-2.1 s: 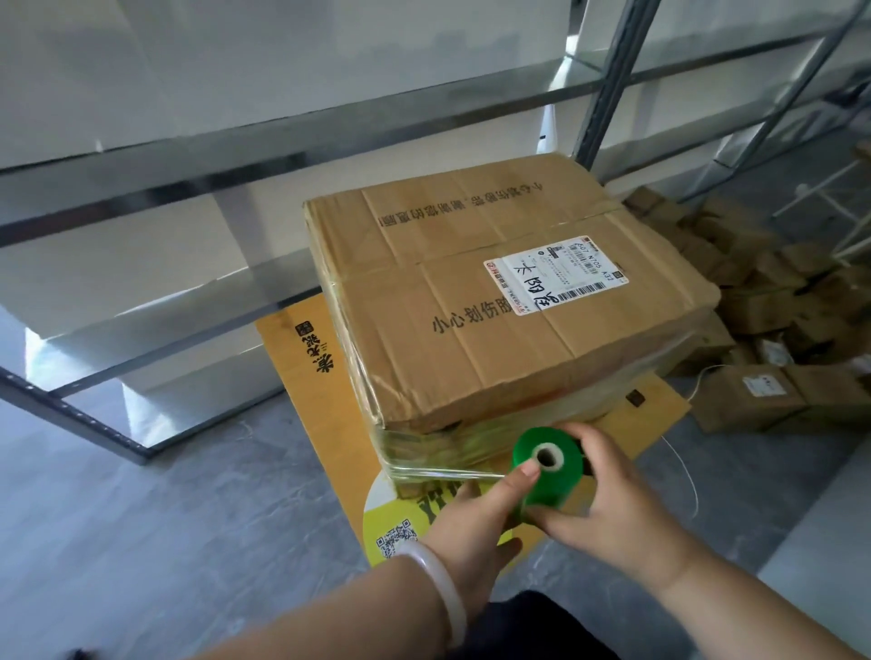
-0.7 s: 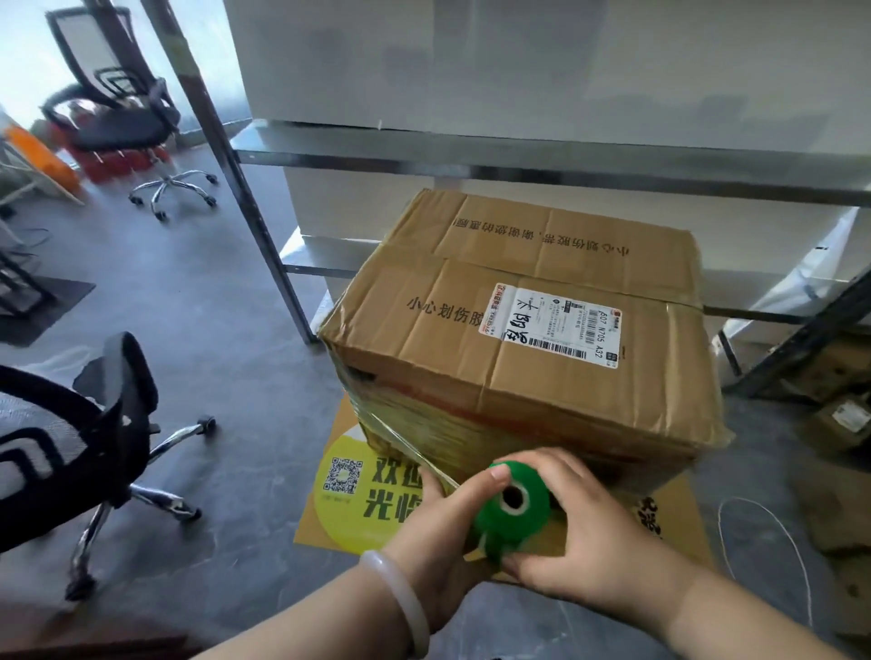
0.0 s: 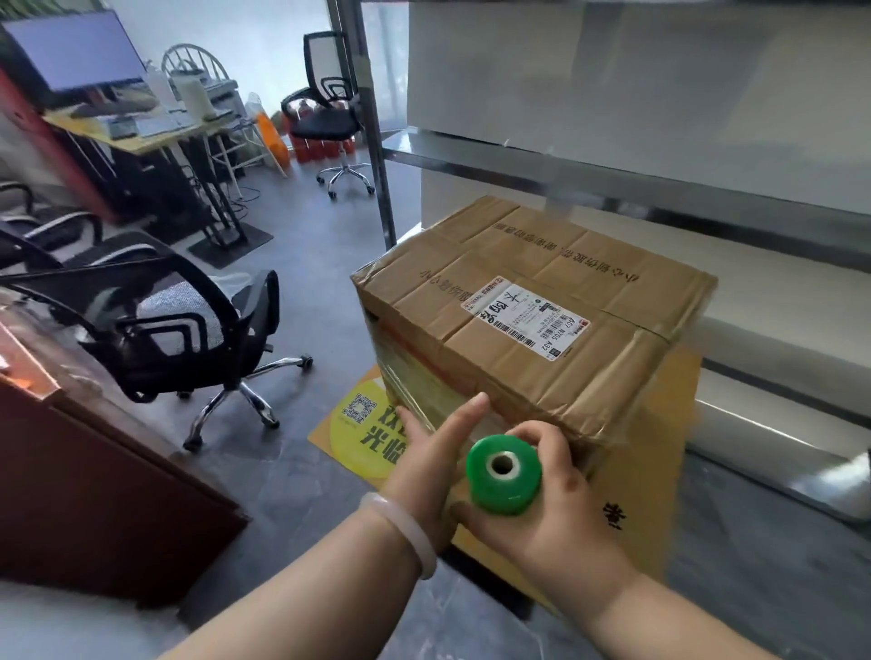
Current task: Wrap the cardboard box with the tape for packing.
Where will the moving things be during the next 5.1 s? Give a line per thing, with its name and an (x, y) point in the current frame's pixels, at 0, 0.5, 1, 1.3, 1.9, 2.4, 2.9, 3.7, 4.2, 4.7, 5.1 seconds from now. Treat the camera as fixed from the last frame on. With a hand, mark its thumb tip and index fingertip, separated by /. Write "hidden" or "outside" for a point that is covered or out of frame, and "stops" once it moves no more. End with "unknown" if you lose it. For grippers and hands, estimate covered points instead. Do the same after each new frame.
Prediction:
green roll of wrapping tape: (504, 475) (549, 512) (673, 477) (688, 472) (716, 416) (726, 385) (739, 369) (774, 344) (743, 317) (734, 305) (703, 306)
left hand: (510, 410)/(419, 390) (576, 521)/(476, 450) (731, 468)/(546, 447) (713, 454)/(585, 452) (725, 397)/(609, 457) (770, 365)/(640, 438) (741, 354)/(641, 418) (755, 328)/(693, 406) (731, 311)/(706, 391) (728, 291)/(686, 379) (692, 303)/(667, 354)
right hand: (449, 517)/(502, 441) (526, 568)/(551, 487) (646, 522)/(672, 442) (691, 531)/(674, 436) (759, 462)/(720, 386) (752, 422)/(712, 362) (800, 405)/(716, 354) (857, 359)/(774, 344) (815, 303)/(745, 312) (752, 262)/(730, 307) (715, 280)/(712, 309)

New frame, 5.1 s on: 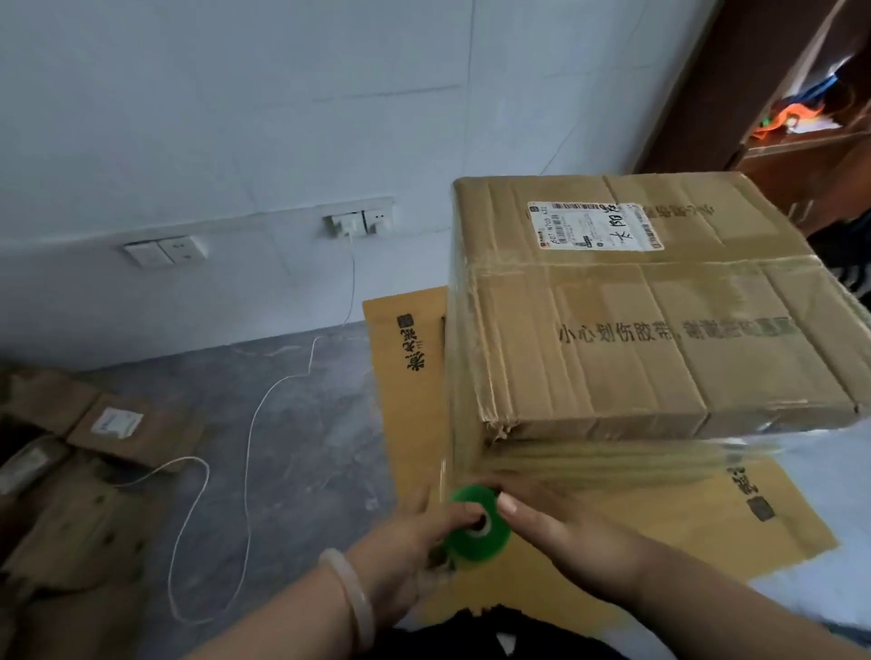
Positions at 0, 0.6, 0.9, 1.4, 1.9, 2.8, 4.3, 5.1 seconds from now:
green roll of wrapping tape: (475, 524) (557, 523) (594, 529) (692, 546) (709, 541) outside (845, 320) (777, 265)
left hand: (491, 523)/(467, 473) (568, 515)/(511, 454) (602, 507)/(540, 452) (721, 518)/(573, 496) (722, 514)/(579, 533) outside/(756, 569) (838, 311)/(807, 394) (772, 260)/(750, 343)
right hand: (488, 487)/(461, 486) (614, 504)/(549, 496) (627, 493)/(564, 478) (798, 548)/(657, 492) (770, 549)/(682, 505) outside/(858, 511) outside/(831, 313) (833, 261)/(788, 258)

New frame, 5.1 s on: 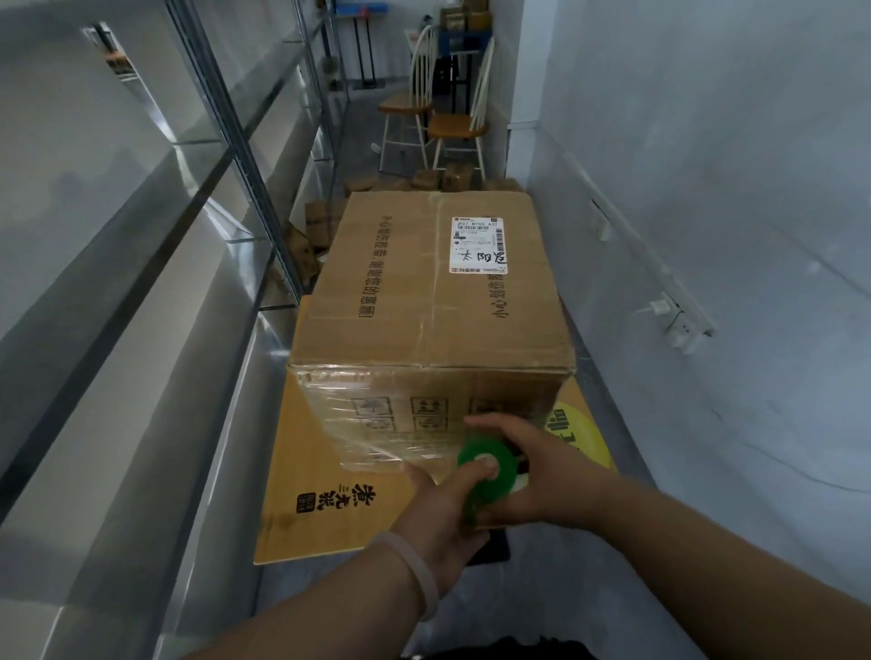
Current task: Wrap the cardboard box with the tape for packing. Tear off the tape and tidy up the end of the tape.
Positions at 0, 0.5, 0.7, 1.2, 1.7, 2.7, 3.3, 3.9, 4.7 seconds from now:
green roll of wrapping tape: (486, 472) (510, 457) (531, 463) (600, 455) (634, 400) (610, 344) (575, 314) (577, 280) (587, 283)
left hand: (491, 465)/(413, 452) (512, 448)/(414, 452) (539, 444)/(434, 473) (603, 426)/(492, 462) (642, 381)/(527, 442) (625, 333)/(595, 345) (593, 300)/(535, 368) (575, 284)/(531, 378) (573, 298)/(567, 312)
right hand: (472, 517)/(462, 422) (520, 487)/(483, 421) (553, 496)/(508, 427) (637, 491)/(568, 421) (648, 438)/(618, 384) (625, 372)/(595, 330) (610, 328)/(560, 302) (597, 301)/(553, 276) (593, 295)/(570, 280)

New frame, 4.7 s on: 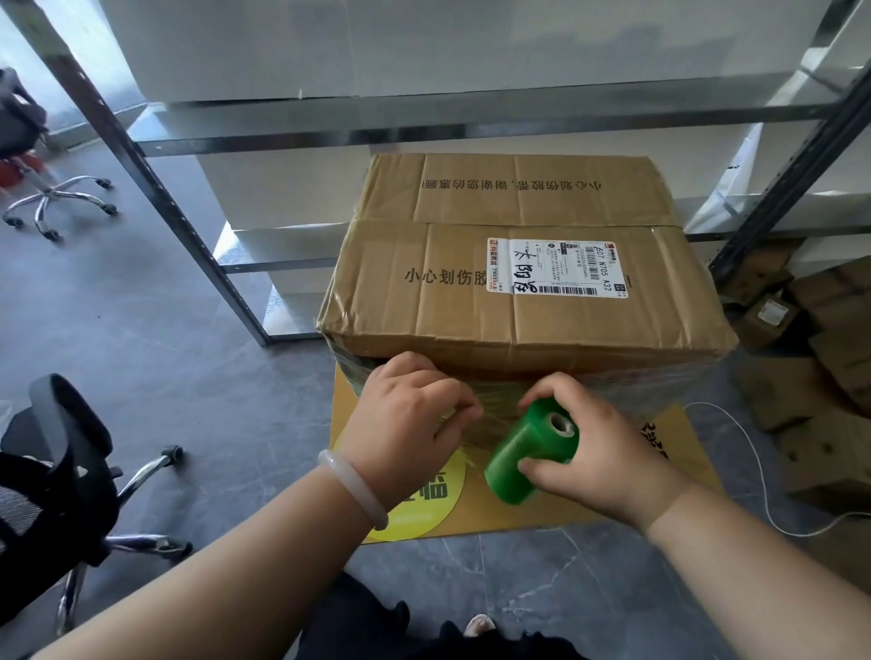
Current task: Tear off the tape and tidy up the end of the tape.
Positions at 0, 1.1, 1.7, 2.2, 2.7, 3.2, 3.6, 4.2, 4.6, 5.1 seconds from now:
green roll of wrapping tape: (532, 452) (531, 484) (531, 474) (518, 469) (508, 477) (527, 489) (539, 486) (504, 493) (508, 510) (507, 546)
left hand: (477, 404)/(467, 408) (480, 390)/(476, 402) (467, 385)/(468, 395) (454, 394)/(457, 406) (461, 395)/(459, 407) (474, 385)/(477, 391) (449, 377)/(459, 393) (447, 410)/(448, 415) (464, 405)/(469, 408) (451, 402)/(453, 411)
right hand: (516, 467)/(520, 410) (495, 446)/(481, 425) (483, 412)/(489, 409) (463, 422)/(456, 419) (459, 427)/(465, 438) (482, 456)/(485, 463) (495, 427)/(505, 430) (429, 439)/(451, 443) (461, 451)/(474, 469) (449, 483)/(464, 492)

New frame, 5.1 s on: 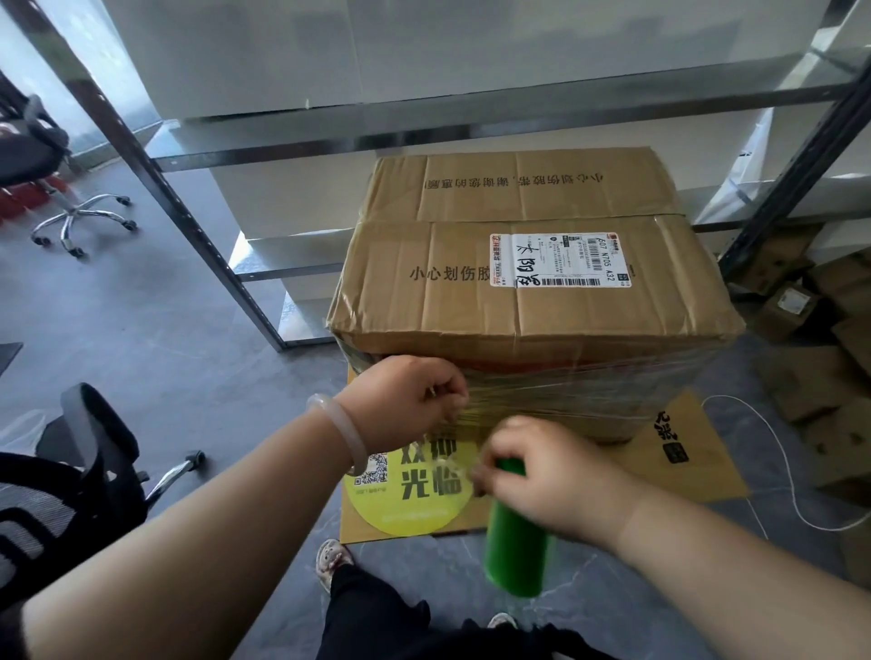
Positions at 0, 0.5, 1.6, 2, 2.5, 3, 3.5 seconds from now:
green roll of wrapping tape: (519, 531) (570, 484) hidden hidden (583, 445) stops
left hand: (460, 395)/(463, 403) (456, 434)/(457, 426) (496, 412)/(491, 410) (458, 465)/(459, 449) (375, 388)/(344, 353) (372, 419)/(371, 402) (363, 472)/(363, 425)
right hand: (460, 472)/(475, 480) (493, 448)/(485, 424) (545, 502)/(555, 480) (542, 499)/(544, 455) (405, 399)/(399, 388) (356, 376)/(369, 410) (378, 390)/(374, 398)

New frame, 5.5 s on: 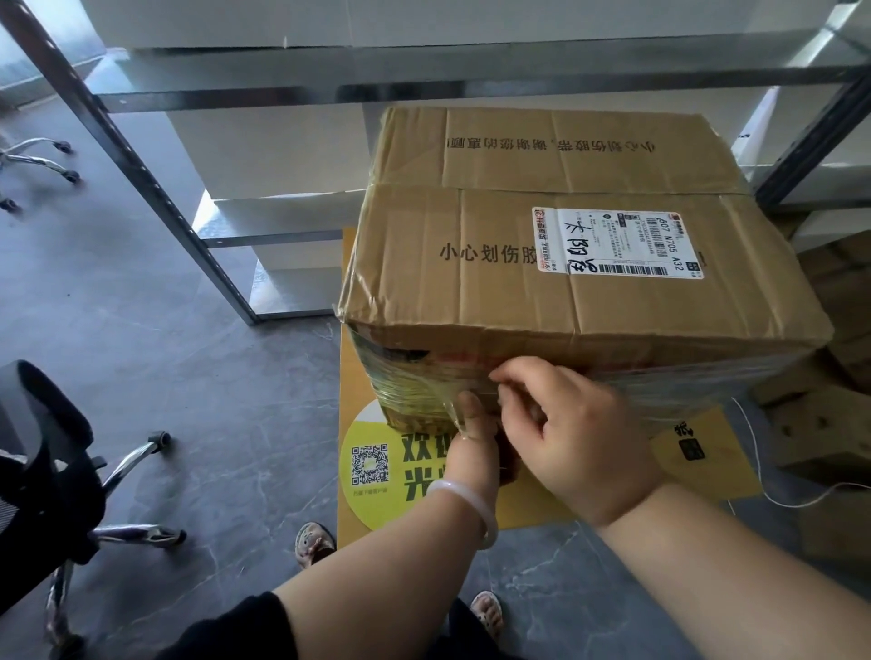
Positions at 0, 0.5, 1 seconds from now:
right hand: (503, 387)/(494, 377) (469, 421)/(429, 388) (513, 420)/(471, 384)

